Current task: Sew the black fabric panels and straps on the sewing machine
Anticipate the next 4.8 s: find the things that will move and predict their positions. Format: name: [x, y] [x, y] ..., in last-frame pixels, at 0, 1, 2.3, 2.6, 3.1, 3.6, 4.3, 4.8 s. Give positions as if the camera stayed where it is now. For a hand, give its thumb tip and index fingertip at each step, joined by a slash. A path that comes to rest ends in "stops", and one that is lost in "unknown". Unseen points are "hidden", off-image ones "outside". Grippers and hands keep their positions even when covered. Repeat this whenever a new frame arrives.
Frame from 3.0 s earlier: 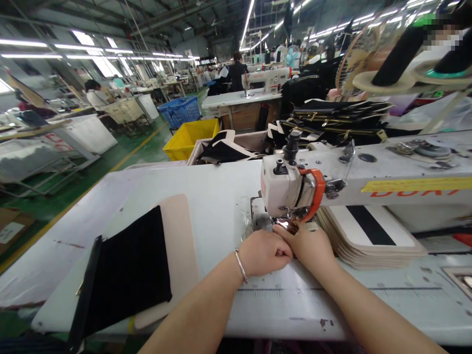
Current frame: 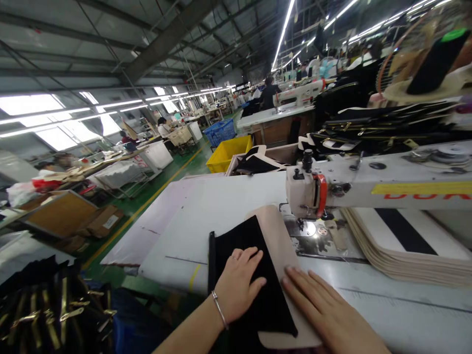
black fabric panel with zipper: [249, 280] [230, 241] [237, 258] [282, 288] [287, 291] stops
beige rounded panel: [284, 270] [315, 295] [322, 304] [340, 308] [347, 311] [346, 311] [343, 304] [340, 303]
left hand: [260, 275]/[263, 253] [298, 259]/[305, 244] [236, 221]/[229, 221] [285, 232]/[286, 233] [300, 229]/[299, 228] [302, 245]/[308, 237] [298, 239]/[306, 233] [298, 243]/[307, 236]
right hand: [325, 327]/[295, 289] outside/[332, 343] [316, 253]/[307, 236] [316, 253]/[308, 236] [316, 254]/[307, 233] [314, 257]/[307, 236] [330, 227]/[326, 219] [332, 222]/[330, 218]

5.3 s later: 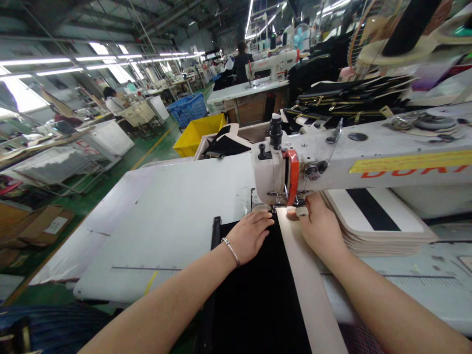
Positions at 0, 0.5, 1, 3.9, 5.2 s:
black fabric panel with zipper: [254, 293] [254, 292] [250, 271] [252, 241] [243, 198]
beige rounded panel: [308, 287] [308, 296] [304, 271] [295, 242] [290, 220]
left hand: [268, 232]/[277, 224] [269, 228]/[276, 221] outside/[301, 343] [268, 218]/[265, 217] [266, 238]/[278, 236]
right hand: [302, 206]/[299, 201] [293, 254]/[283, 238] [327, 350]/[304, 314] [309, 297]/[288, 279] [298, 258]/[286, 242]

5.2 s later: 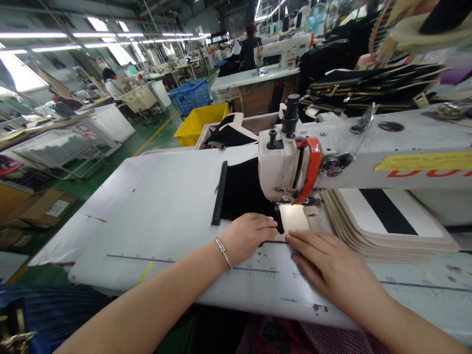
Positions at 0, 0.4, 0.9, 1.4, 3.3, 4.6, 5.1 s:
black fabric panel with zipper: [245, 192] [242, 181] [241, 176] [241, 176] hidden hidden hidden
beige rounded panel: [294, 218] [290, 210] [290, 209] [291, 209] hidden hidden hidden
beige panel with black stripe: [386, 211] [386, 211] [386, 211] [386, 211] [386, 211] hidden [314, 315]
left hand: [267, 236]/[279, 233] [266, 215]/[275, 215] [266, 210]/[275, 211] [266, 209]/[273, 210] unknown
right hand: [300, 259]/[288, 241] [291, 239]/[285, 220] [289, 233]/[283, 214] [290, 232]/[283, 214] [340, 244]/[339, 217] unknown

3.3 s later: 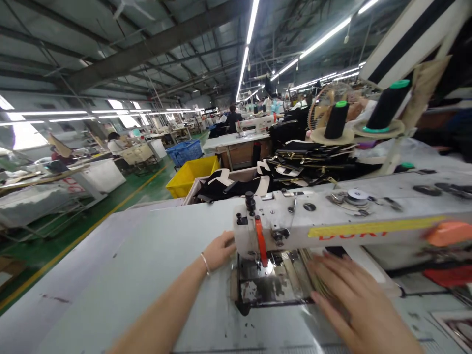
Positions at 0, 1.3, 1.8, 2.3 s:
beige panel with black stripe: [363, 267] hidden outside outside

